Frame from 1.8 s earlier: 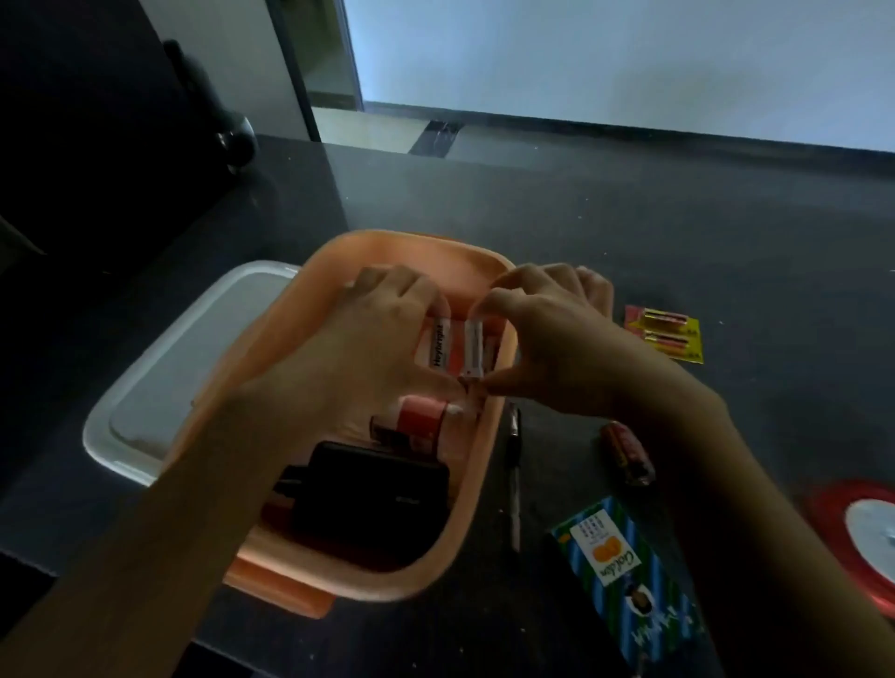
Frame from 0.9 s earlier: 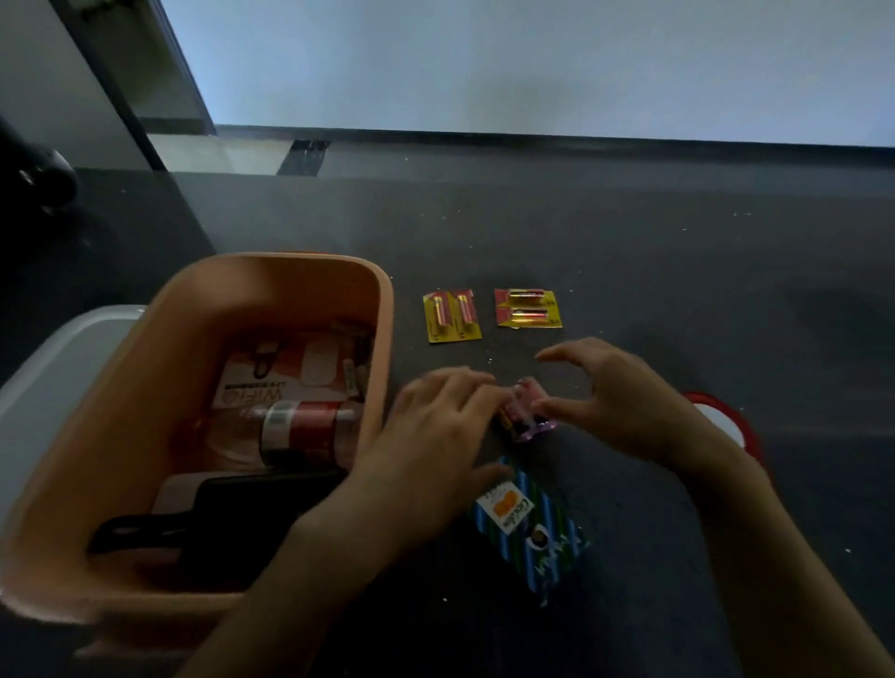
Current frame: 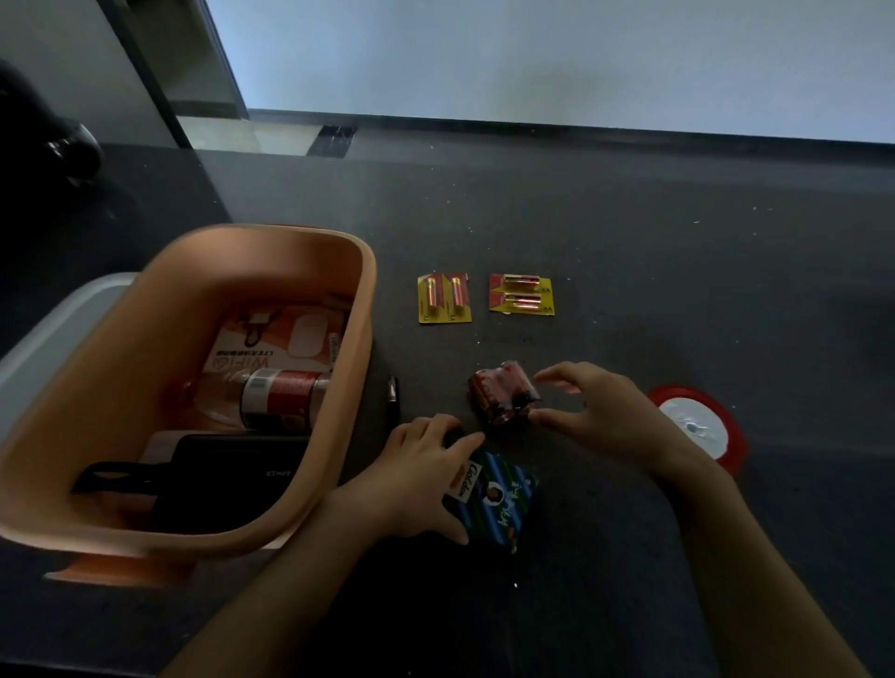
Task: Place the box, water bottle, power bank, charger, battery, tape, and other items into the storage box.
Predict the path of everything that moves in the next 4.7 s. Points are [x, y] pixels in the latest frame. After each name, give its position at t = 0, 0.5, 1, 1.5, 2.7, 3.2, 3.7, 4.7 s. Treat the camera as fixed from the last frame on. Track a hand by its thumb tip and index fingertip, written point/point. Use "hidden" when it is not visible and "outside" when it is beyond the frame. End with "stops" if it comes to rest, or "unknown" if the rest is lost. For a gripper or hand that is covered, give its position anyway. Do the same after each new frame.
blue and green striped box: [482, 493] [434, 424] [263, 312] [298, 334] [251, 321] stops
shrink-wrapped red battery pack: [503, 391] [505, 393] [417, 256] [324, 286] [301, 309] [320, 321] stops
left hand: [476, 539]/[485, 426] [424, 461]/[439, 340] [260, 351]/[248, 267] [288, 353]/[297, 273] [228, 304]/[238, 249] [222, 307]/[232, 256] [219, 304]/[232, 252] [474, 418]/[443, 355]
right hand: [530, 413]/[526, 370] [489, 428]/[484, 350] [379, 307]/[408, 227] [268, 326]/[330, 248] [266, 339]/[309, 283] [326, 320]/[324, 254] [327, 323]/[378, 232] [577, 390]/[592, 336]

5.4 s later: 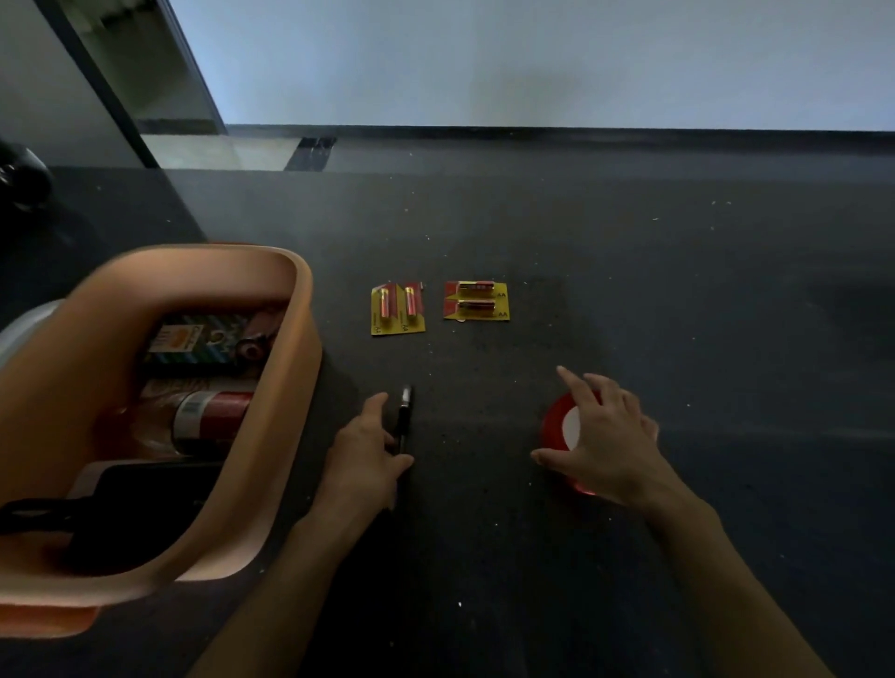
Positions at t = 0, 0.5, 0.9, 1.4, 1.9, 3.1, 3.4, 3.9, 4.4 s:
black pen: [401, 436] [274, 296] [90, 274] [132, 282] [212, 332] [240, 325] [233, 332] [215, 381] [215, 381]
red tape roll with white center: [585, 436] [396, 338] [148, 354] [153, 400] hidden [125, 435] [103, 438] stops
left hand: [411, 458]/[387, 384] [252, 331]/[226, 266] [54, 306]/[46, 270] [80, 307]/[83, 273] [145, 363]/[142, 291] [138, 474]/[188, 354] [64, 349]/[88, 286] [83, 345]/[106, 291] [367, 353]/[366, 254]
right hand: [528, 454]/[559, 361] [329, 377]/[353, 264] [75, 392]/[111, 292] [118, 477]/[130, 330] [156, 295]/[195, 271] [188, 296]/[185, 246] [173, 307]/[166, 265] [175, 318]/[174, 282] [406, 297]/[409, 265]

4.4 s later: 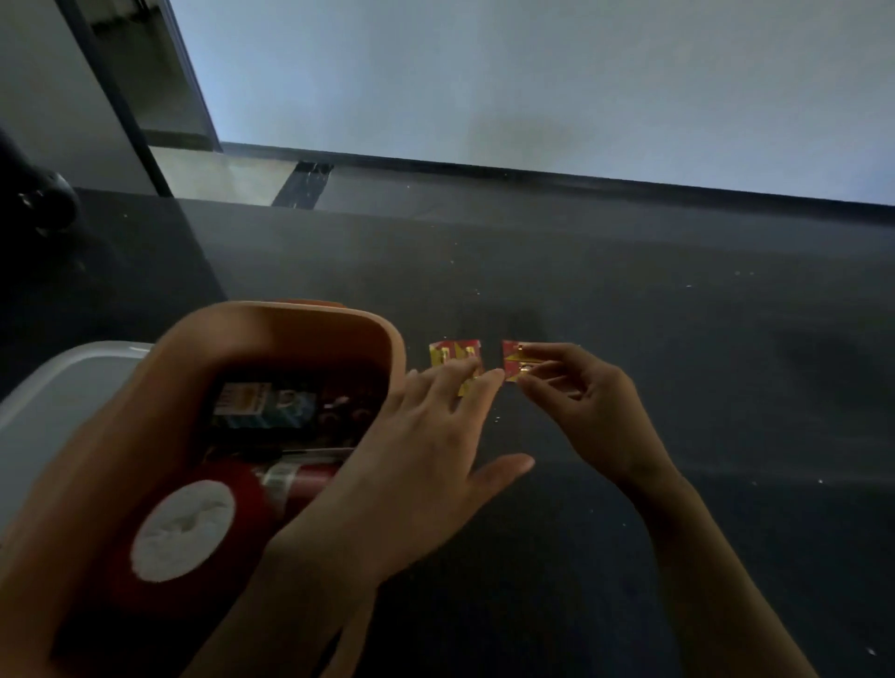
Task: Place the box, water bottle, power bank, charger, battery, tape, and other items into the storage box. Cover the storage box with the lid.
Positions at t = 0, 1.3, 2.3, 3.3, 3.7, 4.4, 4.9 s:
white lid with orange handle: [56, 412] [56, 412] [56, 412] [56, 412] [56, 412] [49, 494] outside
yellow battery blister pack: [456, 361] [497, 344] [281, 420] [267, 417] stops
yellow battery blister pack: [537, 363] [554, 339] [304, 435] [282, 438] stops
left hand: [534, 460]/[507, 344] [512, 360]/[494, 308] [269, 442]/[275, 369] [195, 420]/[209, 345] [33, 432]/[10, 381] outside outside
right hand: [521, 380]/[519, 344] [546, 356]/[548, 315] [322, 447]/[322, 387] [284, 409]/[323, 345] [79, 393]/[129, 322] [91, 386]/[148, 325] [69, 375]/[115, 311]

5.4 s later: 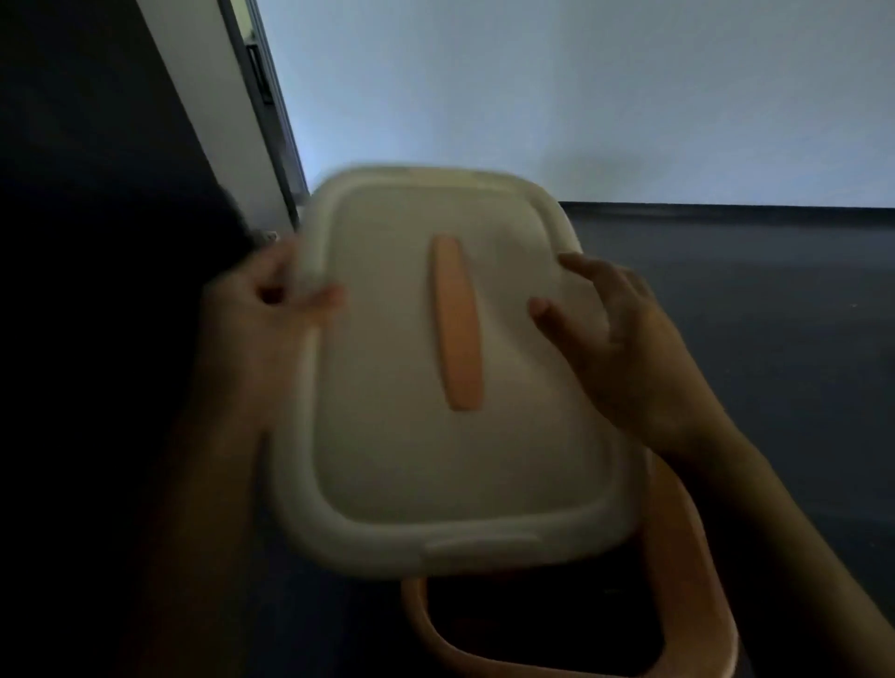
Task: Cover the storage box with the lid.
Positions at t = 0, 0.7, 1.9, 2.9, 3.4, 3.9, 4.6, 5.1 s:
orange storage box: [566, 573] [566, 573] [570, 554] [575, 551] [572, 547] [572, 547] [572, 547] [580, 546]
white lid with orange handle: [459, 356] [549, 482] [549, 478] [573, 488] stops
left hand: [334, 289]/[321, 241] [515, 434]/[451, 369] [467, 342]/[414, 318] [443, 420]/[390, 421] [438, 418]/[413, 420] [444, 421]/[413, 419] [438, 420]/[399, 417] [478, 421]/[412, 369]
right hand: [535, 301]/[557, 248] [557, 420]/[624, 387] [568, 409]/[609, 354] [673, 450]/[720, 427] [703, 457]/[732, 477] [709, 451]/[746, 469] [695, 446]/[728, 469] [688, 438]/[745, 404]

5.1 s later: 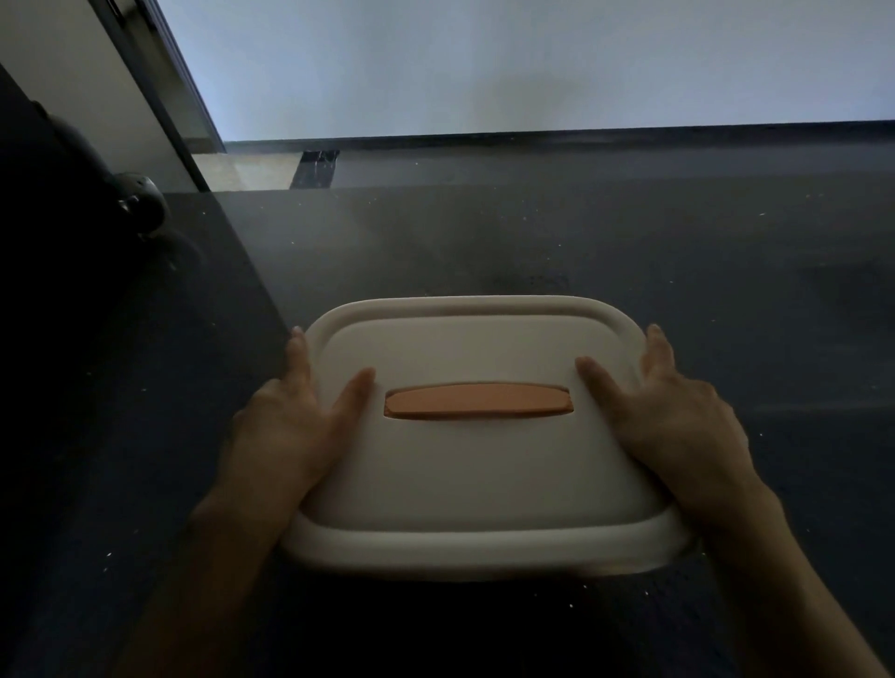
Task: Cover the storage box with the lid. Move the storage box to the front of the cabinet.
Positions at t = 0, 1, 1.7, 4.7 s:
orange storage box: [482, 478] [374, 467] outside hidden
white lid with orange handle: [481, 422] [362, 412] outside hidden
left hand: [367, 365]/[296, 317] [201, 393]/[106, 332] unknown
right hand: [582, 357]/[643, 317] [458, 310]/[495, 251] outside unknown

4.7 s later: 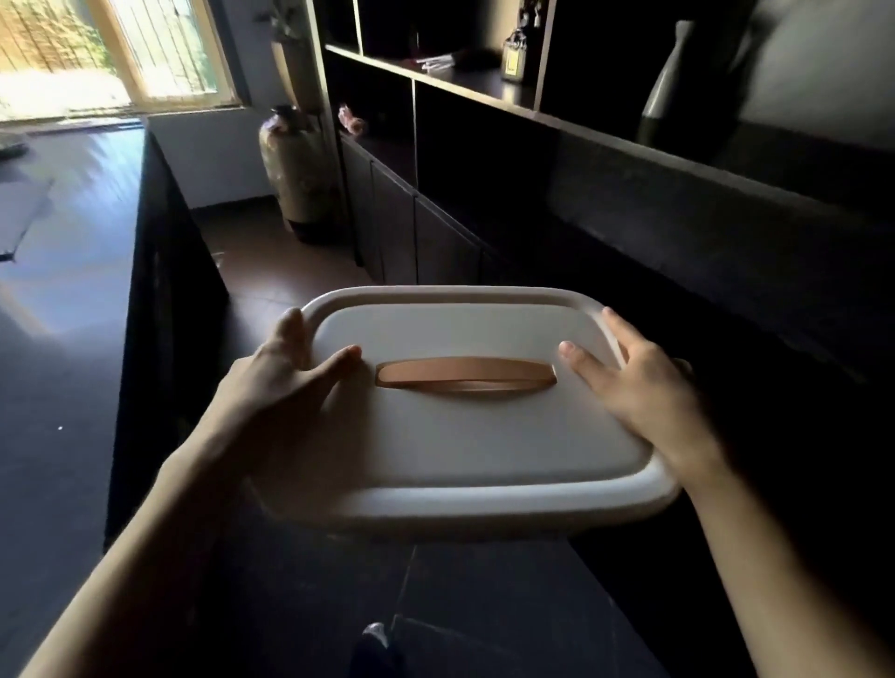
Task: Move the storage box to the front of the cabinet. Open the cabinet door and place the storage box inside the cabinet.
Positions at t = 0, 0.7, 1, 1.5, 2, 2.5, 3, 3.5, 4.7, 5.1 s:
orange storage box: [466, 454] [492, 301] [500, 270] [511, 259] [518, 249] [526, 238] [536, 234] stops
white lid with orange handle: [466, 394] [506, 282] [515, 253] [525, 246] [535, 233] [543, 218] [558, 211] stops
dark cabinet door: hidden hidden hidden [496, 226] [496, 226] [496, 226] [496, 226] [496, 226] [490, 275] [474, 273]
right hand: [564, 341]/[606, 299] [556, 248]/[597, 245] [559, 236]/[603, 237] [553, 230]/[597, 244] [554, 224]/[592, 227] [517, 234]/[556, 229] [530, 226]/[570, 219] [526, 233]/[563, 221] [478, 278]/[510, 270] [471, 271]/[486, 282]

